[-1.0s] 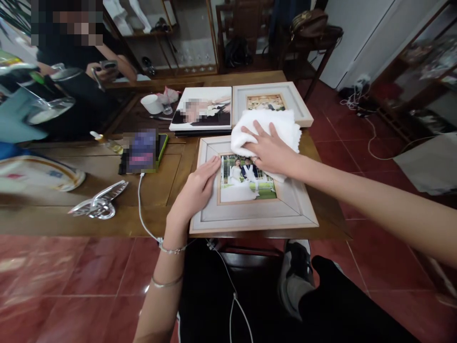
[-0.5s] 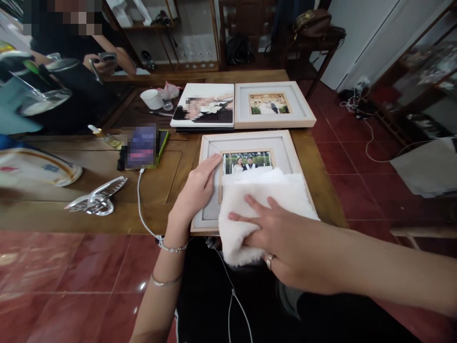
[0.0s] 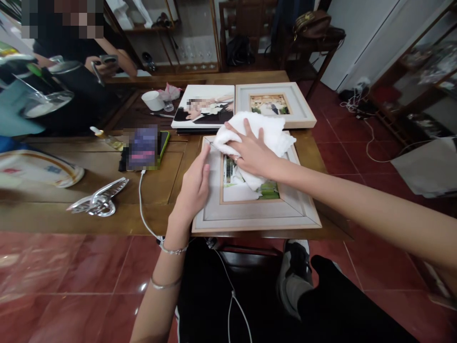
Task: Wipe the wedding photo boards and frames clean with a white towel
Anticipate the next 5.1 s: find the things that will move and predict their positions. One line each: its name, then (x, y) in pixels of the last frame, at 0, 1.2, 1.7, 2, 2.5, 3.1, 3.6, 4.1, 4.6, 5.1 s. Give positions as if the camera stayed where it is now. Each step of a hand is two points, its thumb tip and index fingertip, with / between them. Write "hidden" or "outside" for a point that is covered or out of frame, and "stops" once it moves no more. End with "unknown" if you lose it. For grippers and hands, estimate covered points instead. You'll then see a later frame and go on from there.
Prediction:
white towel: (253, 145) (300, 193) (302, 198) (308, 214) (308, 214) (308, 214) (308, 214) (308, 214) (308, 214) (302, 207)
wooden frame with garden wedding photo: (251, 178) (245, 179) (180, 120) (243, 67) (273, 84) (269, 98) (272, 98) stops
left hand: (210, 166)/(211, 144) (212, 186)/(215, 184) (117, 145)/(123, 152) unknown
right hand: (236, 157)/(221, 147) (302, 215)/(269, 208) (311, 241)/(305, 246) (331, 79)/(307, 105) unknown

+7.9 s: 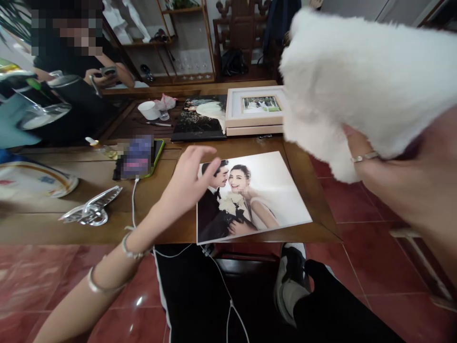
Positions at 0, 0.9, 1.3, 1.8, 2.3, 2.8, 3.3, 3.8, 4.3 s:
white towel: (364, 86) (276, 167) (274, 163) (269, 160) (270, 203) (273, 164) (267, 194) (270, 172) (256, 181)
left hand: (222, 162)/(220, 154) (221, 185)/(223, 168) (219, 184)/(219, 167) (215, 186)/(216, 168) stops
right hand: (342, 140)/(345, 111) (271, 190)/(261, 185) (265, 182)/(254, 176) (264, 179)/(250, 171) (271, 245)/(255, 240) (268, 184)/(256, 179) (271, 227)/(255, 222) (260, 199)/(249, 190) (252, 210)/(237, 202)

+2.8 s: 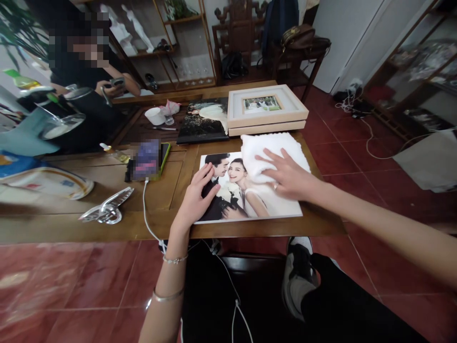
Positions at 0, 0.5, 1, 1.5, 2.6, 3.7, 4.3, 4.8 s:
white towel: (275, 162) (271, 192) (273, 169) (259, 179) (270, 153) (275, 159) (266, 170) (271, 182)
right hand: (271, 181)/(259, 177) (275, 223)/(260, 219) (263, 196)/(252, 188) (256, 207)/(241, 200) (266, 169)/(253, 162) (272, 179)/(261, 175) (266, 195)/(252, 191) (268, 212)/(257, 209)

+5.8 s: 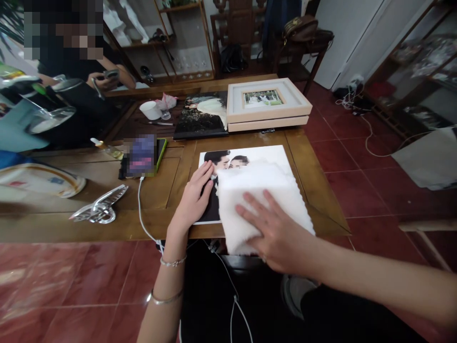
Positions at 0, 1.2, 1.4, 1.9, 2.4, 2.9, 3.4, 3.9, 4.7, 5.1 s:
white towel: (261, 205) (253, 175) (252, 154) (248, 207) (250, 159) (254, 201) (260, 156) (243, 152) (274, 177) (280, 157)
left hand: (213, 181)/(219, 165) (212, 180)/(219, 164) (212, 180)/(219, 164) (212, 180)/(220, 165) (203, 177)/(208, 157) (206, 178)/(210, 162) (218, 185)/(221, 171) stops
right hand: (254, 247)/(246, 239) (245, 202)/(230, 200) (237, 169)/(227, 165) (242, 253)/(234, 246) (230, 176)/(221, 170) (253, 243)/(242, 238) (246, 176)/(240, 178) (236, 169)/(228, 170) (280, 210)/(271, 211) (279, 177)/(272, 178)

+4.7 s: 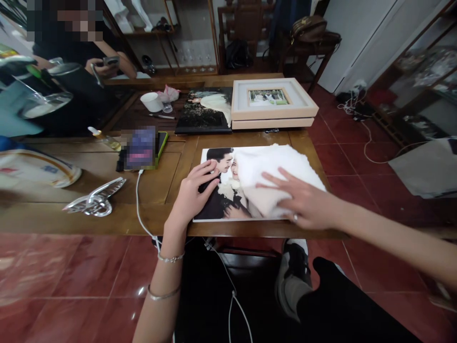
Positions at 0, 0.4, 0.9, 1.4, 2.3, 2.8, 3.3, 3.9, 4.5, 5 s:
white towel: (277, 178) (285, 157) (287, 190) (280, 159) (275, 149) (290, 212) (279, 152) (286, 205) (279, 156) (287, 201)
right hand: (282, 211)/(273, 212) (282, 178)/(275, 179) (296, 224)/(292, 229) (275, 179)/(270, 180) (270, 164)/(264, 164) (293, 255)/(291, 258) (270, 169)/(262, 165) (288, 248)/(278, 245) (269, 174)/(262, 170) (286, 241)/(280, 240)

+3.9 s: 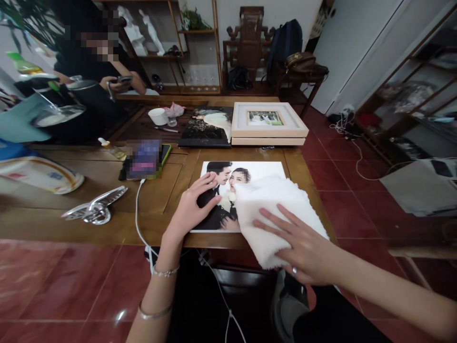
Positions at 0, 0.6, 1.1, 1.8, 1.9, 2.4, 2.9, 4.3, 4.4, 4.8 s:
white towel: (280, 218) (273, 172) (280, 215) (286, 191) (291, 210) (273, 173) (265, 225) (253, 167) (253, 164) (253, 228)
left hand: (221, 196)/(222, 183) (215, 192)/(222, 183) (214, 193)/(222, 183) (215, 192)/(222, 183) (215, 192)/(222, 183) (214, 192)/(222, 183) stops
right hand: (281, 261)/(271, 258) (264, 188)/(258, 184) (279, 254)/(274, 254) (279, 219)/(274, 219) (284, 245)/(281, 247) (267, 192)/(260, 189) (257, 272)/(252, 267) (240, 184)/(234, 181) (239, 181)/(234, 178) (241, 275)/(234, 264)

